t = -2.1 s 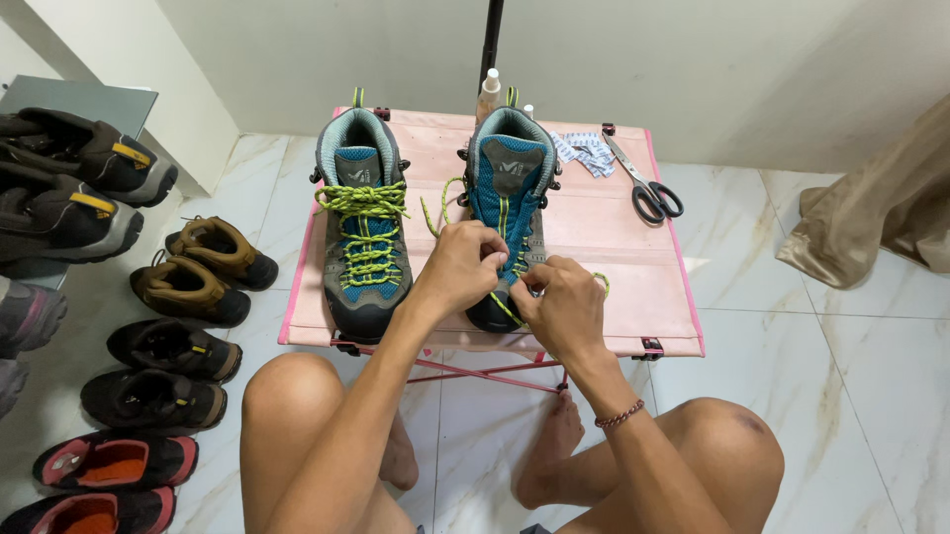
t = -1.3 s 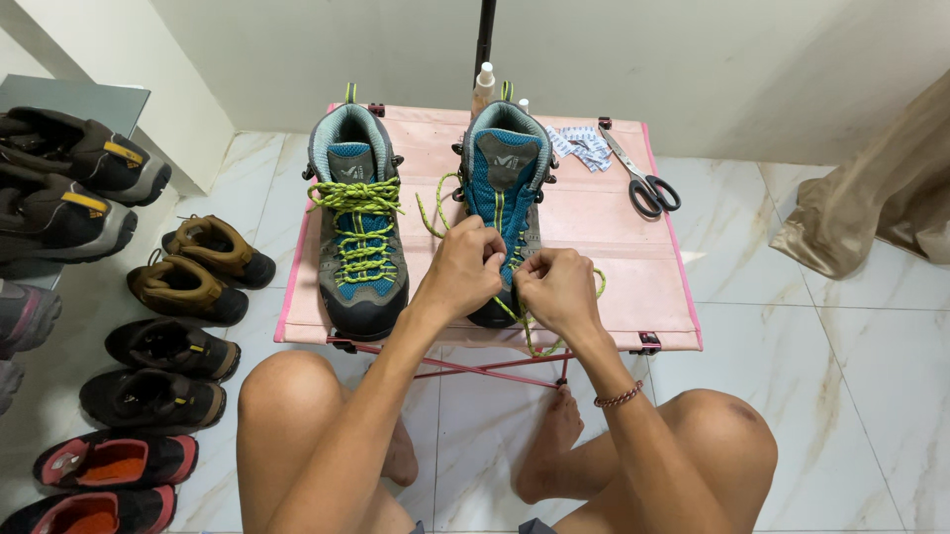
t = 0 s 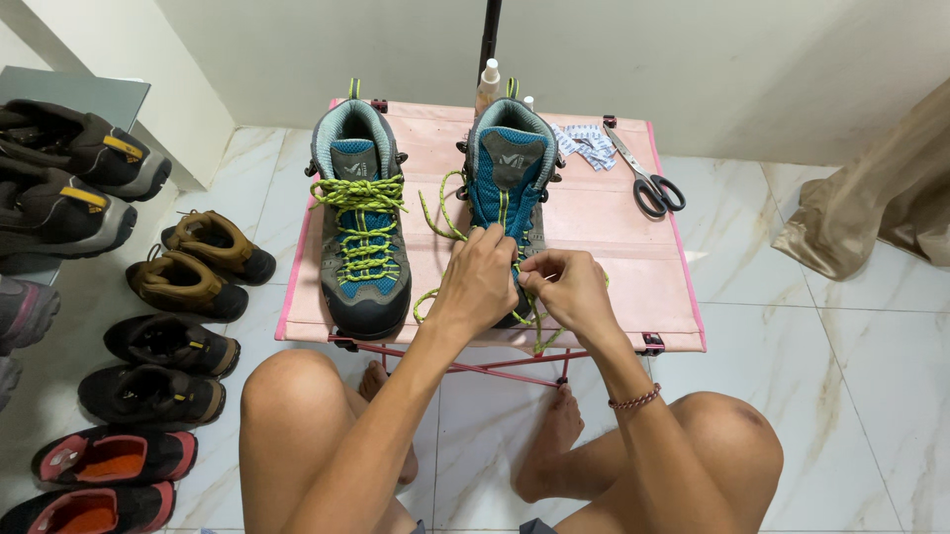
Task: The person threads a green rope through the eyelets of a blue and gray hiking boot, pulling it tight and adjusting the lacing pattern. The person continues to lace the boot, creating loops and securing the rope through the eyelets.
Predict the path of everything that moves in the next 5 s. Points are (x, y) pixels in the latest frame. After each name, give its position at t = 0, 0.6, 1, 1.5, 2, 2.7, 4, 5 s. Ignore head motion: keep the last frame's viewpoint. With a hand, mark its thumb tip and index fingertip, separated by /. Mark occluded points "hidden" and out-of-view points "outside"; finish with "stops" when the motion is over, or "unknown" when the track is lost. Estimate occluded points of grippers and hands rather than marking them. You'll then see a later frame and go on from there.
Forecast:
green patterned shoelace: (517, 273) (518, 275) (518, 276) (522, 272) (517, 271) (515, 270) (517, 275) (505, 294)
right hand: (526, 276)/(523, 267) (524, 285)/(531, 276) (519, 281)/(516, 281) (535, 277)/(536, 281) (524, 276)/(527, 278) (528, 270)/(529, 280) (522, 277)/(520, 271) (517, 259)/(519, 261)

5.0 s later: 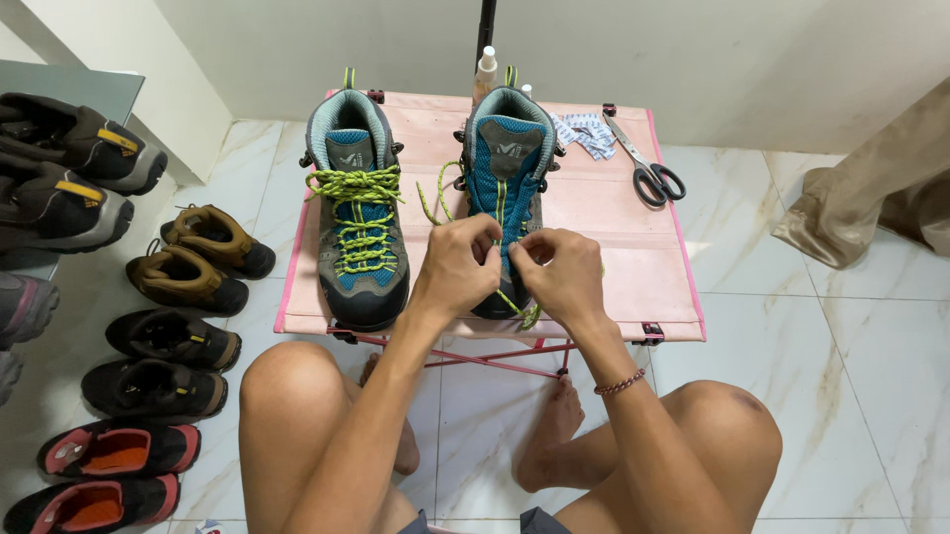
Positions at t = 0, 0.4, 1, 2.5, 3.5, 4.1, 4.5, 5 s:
green patterned shoelace: (503, 285) (496, 281) (522, 251) (521, 250) (521, 240) (525, 236) (530, 238) (519, 247)
left hand: (494, 249)/(504, 240) (490, 247)/(489, 231) (492, 248)/(502, 234) (493, 249)/(503, 248) (489, 248)/(499, 229) (491, 263)/(497, 242) (477, 266)/(488, 236) (488, 254)/(494, 252)
right hand: (515, 249)/(517, 251) (514, 245)/(521, 255) (611, 149)/(600, 168) (565, 201)/(568, 217) (536, 215)/(540, 238) (545, 221)/(546, 233) (571, 202)/(570, 208) (521, 239)/(529, 240)

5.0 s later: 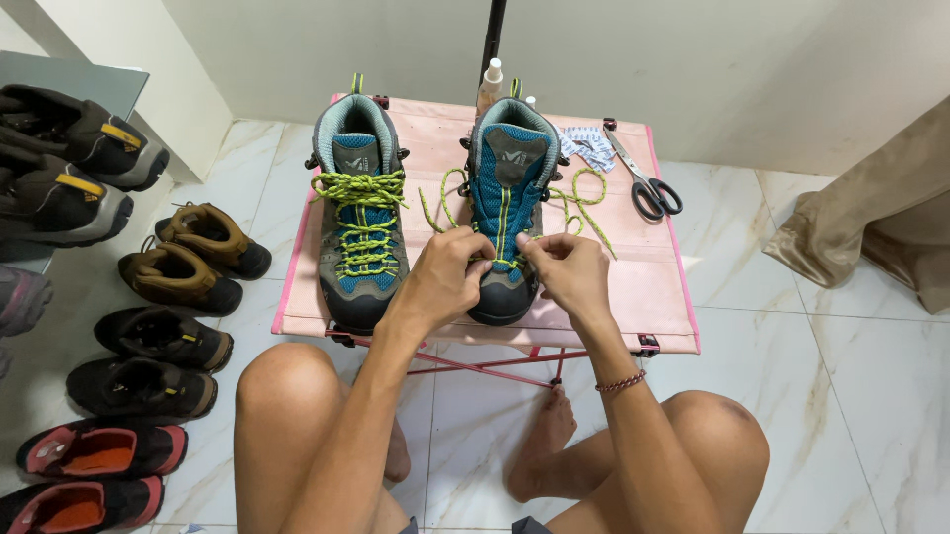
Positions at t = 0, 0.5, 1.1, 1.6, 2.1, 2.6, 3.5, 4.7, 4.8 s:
green patterned shoelace: (520, 255) (532, 248) (533, 242) (526, 250) (530, 247) (524, 247) (529, 217) (554, 250) (555, 254)
left hand: (489, 261)/(495, 259) (486, 269)/(495, 262) (493, 268)/(503, 257) (506, 273)/(517, 260) (477, 236)/(468, 246) (458, 220)/(457, 232) (520, 221)/(532, 218) (554, 260)/(558, 266) (555, 264)/(558, 270)
right hand: (521, 247)/(529, 249) (596, 201)/(597, 201) (524, 246)/(533, 237) (532, 234)/(538, 247) (593, 196)/(585, 202) (528, 233)/(531, 236) (491, 253)/(480, 251) (586, 195)/(557, 260) (573, 200)/(524, 262)

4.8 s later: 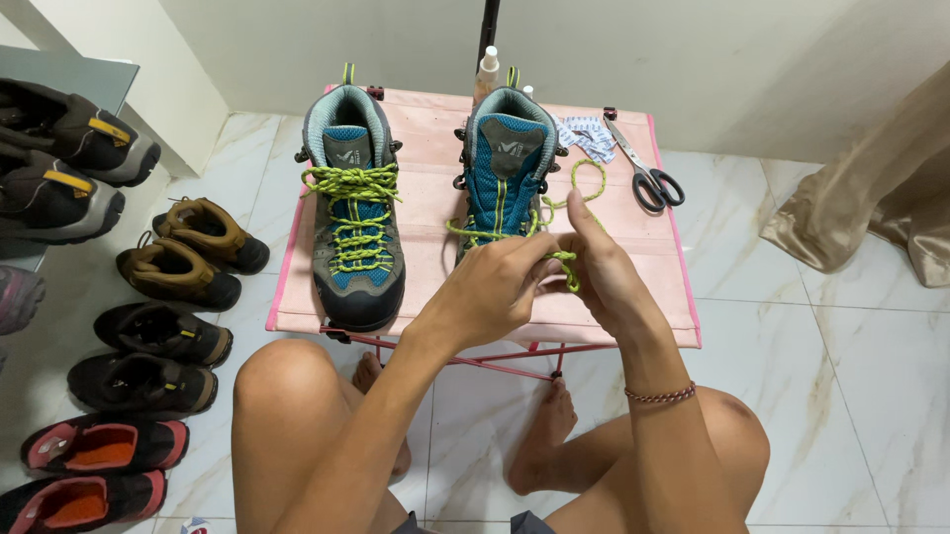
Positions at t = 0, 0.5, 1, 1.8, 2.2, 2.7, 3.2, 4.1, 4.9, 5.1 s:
green patterned shoelace: (552, 249) (549, 203) (558, 188) (535, 221) stops
left hand: (552, 260)/(554, 265) (491, 229)/(495, 238) (476, 245)/(490, 219) (469, 217)/(468, 229) (464, 221)/(458, 222) (467, 234)/(465, 243) (471, 233)/(474, 221) (478, 239)/(464, 242) (504, 262)/(500, 261) (495, 250)/(487, 254)
right hand: (570, 193)/(520, 257) (626, 168)/(612, 162) (671, 152)/(653, 143) (521, 230)/(526, 234) (532, 229)/(530, 238) (534, 233)/(534, 242) (529, 229)/(528, 238) (530, 226)/(528, 241) (530, 223)/(522, 236) (529, 222)/(522, 236)

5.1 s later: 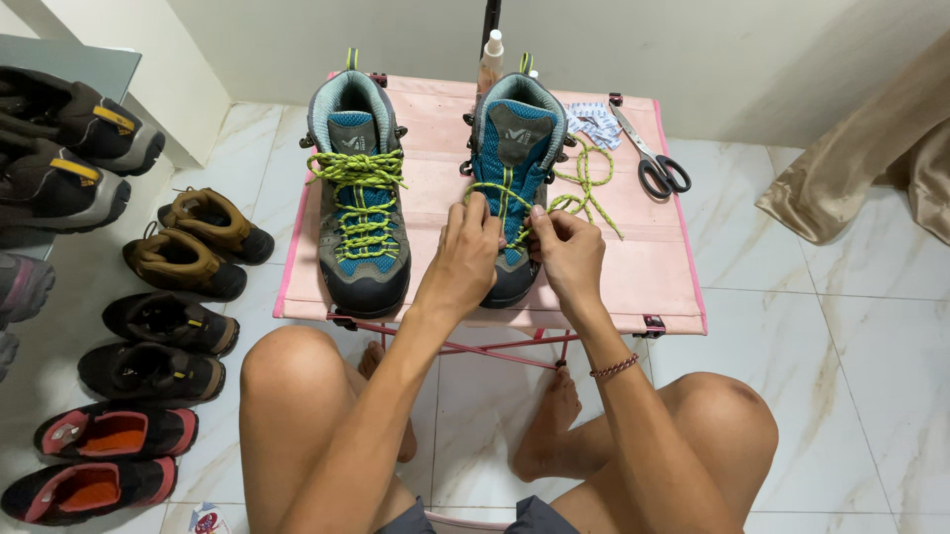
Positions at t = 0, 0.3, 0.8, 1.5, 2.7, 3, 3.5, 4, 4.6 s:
green patterned shoelace: (534, 209) (535, 209) (535, 210) (545, 221) (540, 193) (560, 192) (545, 190) (541, 183) (517, 216)
left hand: (500, 236)/(493, 241) (477, 222)/(476, 210) (447, 193)/(453, 198) (498, 203)/(503, 207) (436, 186)/(435, 154) (494, 211)/(511, 135) (510, 191)/(509, 197) (436, 204)/(448, 156) (477, 218)/(471, 215)
right hand: (534, 208)/(527, 223) (536, 210)/(529, 225) (536, 215)/(532, 225) (570, 272)/(551, 226) (639, 189)/(636, 214) (638, 157)/(633, 193) (583, 176)/(587, 195) (665, 120)/(652, 134) (494, 234)/(498, 207)

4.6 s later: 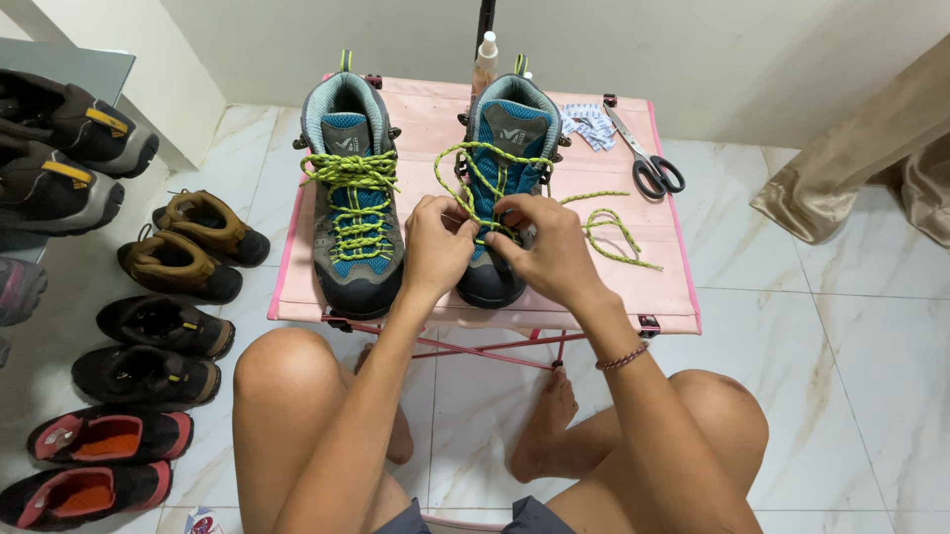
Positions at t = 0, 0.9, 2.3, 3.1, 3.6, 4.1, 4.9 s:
green patterned shoelace: (512, 220) (521, 236) (519, 225) (514, 225) (513, 224) (519, 228) (509, 224)
left hand: (472, 222)/(467, 219) (339, 142)/(361, 123) (503, 252)/(497, 248) (469, 221)/(462, 237) (447, 210)/(451, 220) (506, 253)/(505, 245) (476, 229)/(470, 229)
right hand: (489, 237)/(493, 211) (679, 178)/(672, 191) (516, 235)/(522, 234) (518, 235)/(522, 235) (496, 249)/(491, 233) (527, 237)/(530, 242) (487, 260)/(483, 250)

